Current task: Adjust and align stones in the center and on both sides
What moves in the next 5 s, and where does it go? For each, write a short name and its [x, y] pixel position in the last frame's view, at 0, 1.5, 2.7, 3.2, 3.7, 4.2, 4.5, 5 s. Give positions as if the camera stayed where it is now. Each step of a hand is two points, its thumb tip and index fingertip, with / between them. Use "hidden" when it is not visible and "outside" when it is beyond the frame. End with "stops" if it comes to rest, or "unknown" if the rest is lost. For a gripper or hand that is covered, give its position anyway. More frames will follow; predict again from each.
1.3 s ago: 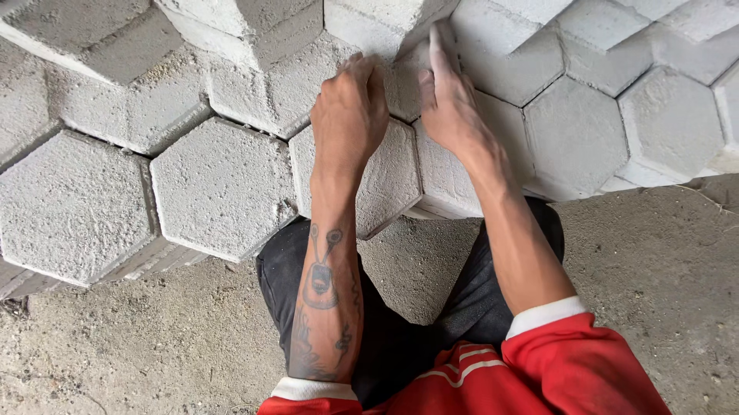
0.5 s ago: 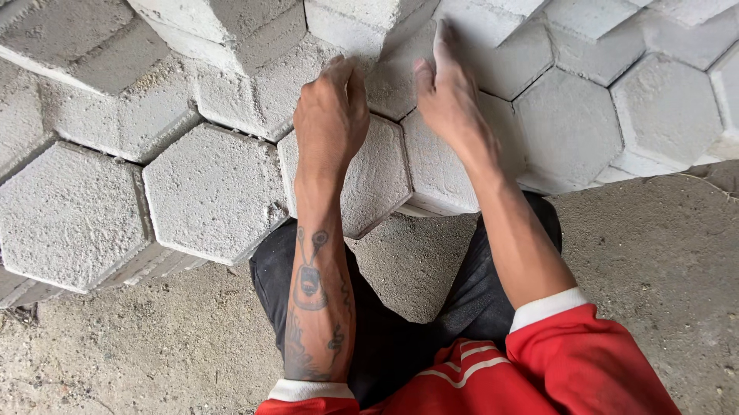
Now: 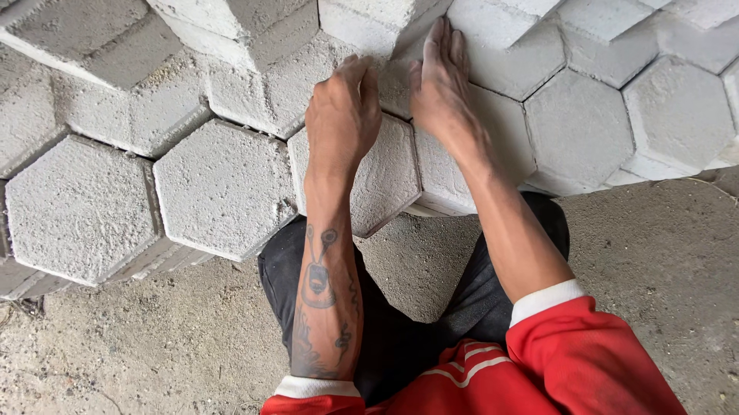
left hand: [371, 73]/[374, 60] [438, 168]/[441, 150] [459, 170]/[458, 153] [498, 184]/[496, 165] [498, 184]/[497, 171] [450, 172]/[468, 136] [455, 173]/[463, 139] [477, 178]/[483, 151]
right hand: [415, 68]/[439, 23] [462, 212]/[466, 166] [493, 177]/[527, 133] [474, 220]/[493, 177] [492, 221]/[488, 183] [470, 218]/[498, 162] [491, 197]/[497, 159] [499, 156]/[544, 104]

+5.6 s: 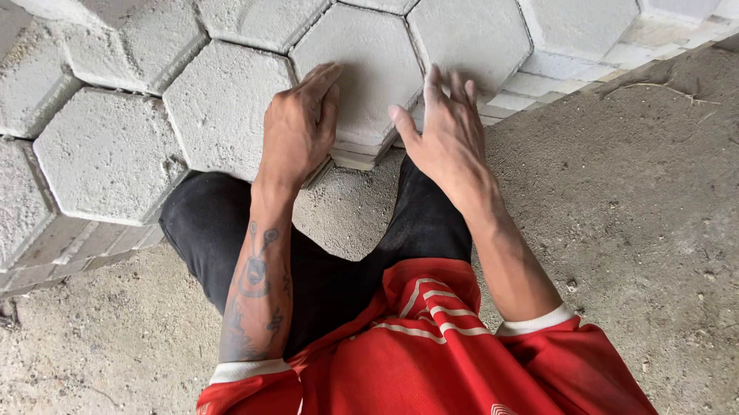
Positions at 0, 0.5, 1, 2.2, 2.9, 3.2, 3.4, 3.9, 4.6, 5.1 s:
left hand: [334, 89]/[340, 64] [293, 83]/[298, 60] [280, 83]/[282, 59] [203, 135]/[210, 107] [140, 143]/[166, 115] [112, 138]/[144, 122] [68, 143]/[84, 112] [59, 154]/[78, 126] [53, 151]/[76, 119] [80, 146]/[115, 132]
right hand: [392, 109]/[434, 67] [336, 142]/[349, 79] [336, 90]/[324, 45] [322, 82]/[319, 47] [266, 87]/[304, 61] [268, 78]/[315, 60] [232, 69]/[287, 48] [169, 154]/[179, 86] [172, 217]/[142, 171] [206, 237]/[186, 183]

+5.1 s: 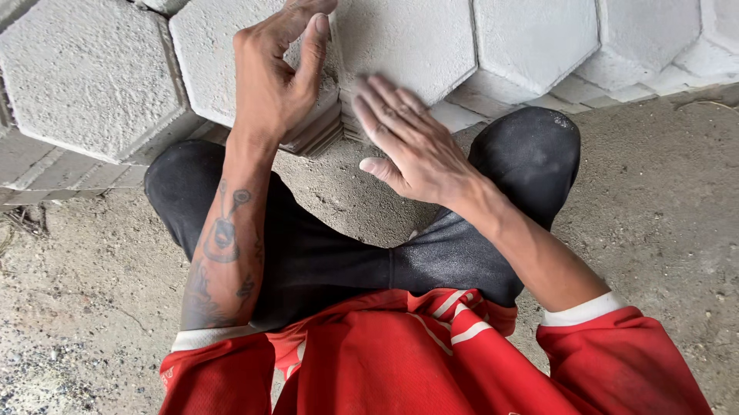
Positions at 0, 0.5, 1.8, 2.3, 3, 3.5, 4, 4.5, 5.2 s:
left hand: [322, 16]/[337, 13] [323, 28]/[340, 4] outside outside outside outside outside outside outside
right hand: [359, 163]/[354, 97] [336, 134]/[350, 42] outside outside outside outside outside outside outside

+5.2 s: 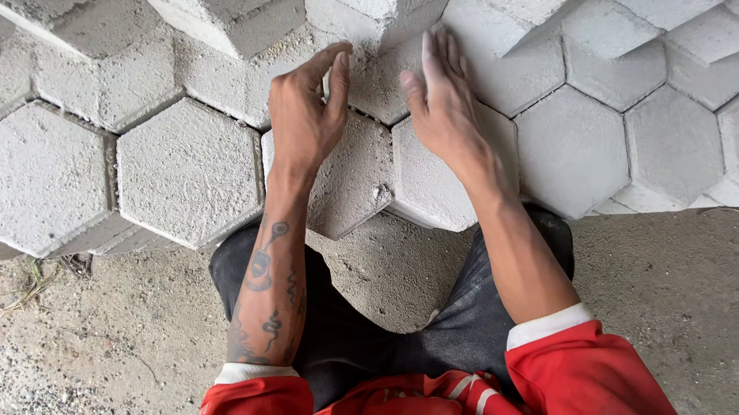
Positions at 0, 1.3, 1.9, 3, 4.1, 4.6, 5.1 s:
left hand: [345, 57]/[351, 50] [363, 74]/[367, 65] [381, 82]/[386, 75] [348, 60]/[353, 56] [349, 157]/[356, 126] [310, 146]/[311, 117] [247, 153]/[265, 124]
right hand: [407, 74]/[431, 31] [414, 93]/[454, 29] [425, 112]/[457, 55] [390, 115]/[419, 54] [397, 139]/[398, 92] [387, 135]/[393, 92] [371, 126]/[383, 120]

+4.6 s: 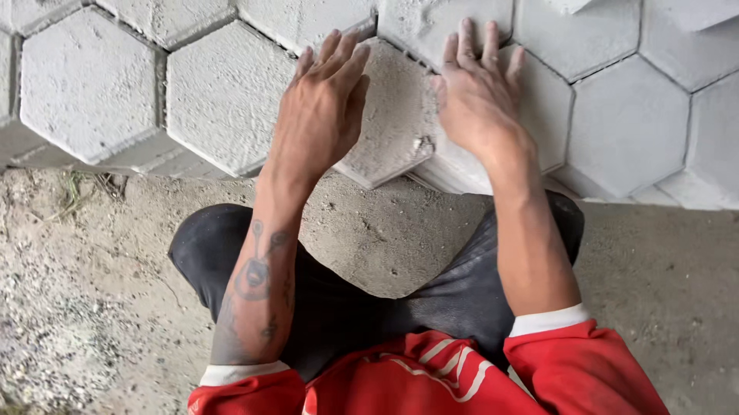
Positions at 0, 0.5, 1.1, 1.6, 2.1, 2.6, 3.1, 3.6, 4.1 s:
left hand: [364, 80]/[368, 49] [304, 75]/[324, 48] [316, 62]/[299, 78] [349, 84]/[364, 72] [358, 84]/[357, 84] [357, 81]/[360, 78] unknown
right hand: [440, 81]/[453, 36] [426, 69]/[437, 66] [394, 90]/[412, 50] [394, 129]/[425, 104] [405, 149]/[420, 135] [346, 171]/[382, 115] [344, 187]/[401, 109] [356, 118]/[408, 76] [321, 93]/[371, 37]

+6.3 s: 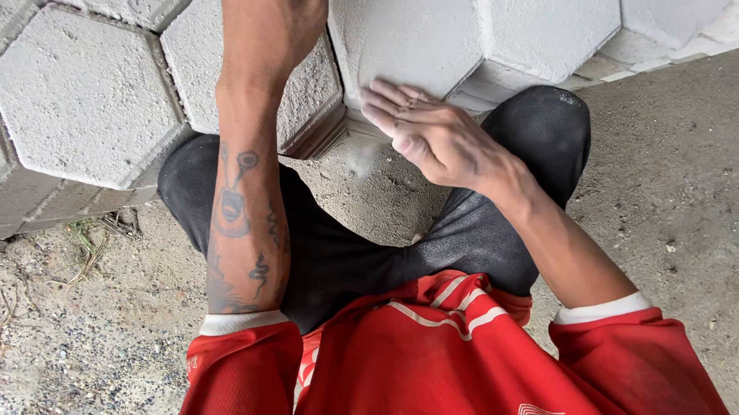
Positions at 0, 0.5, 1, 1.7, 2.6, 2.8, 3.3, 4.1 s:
right hand: [403, 127]/[369, 93] [332, 70]/[315, 20] [377, 124]/[365, 79] outside outside outside outside outside

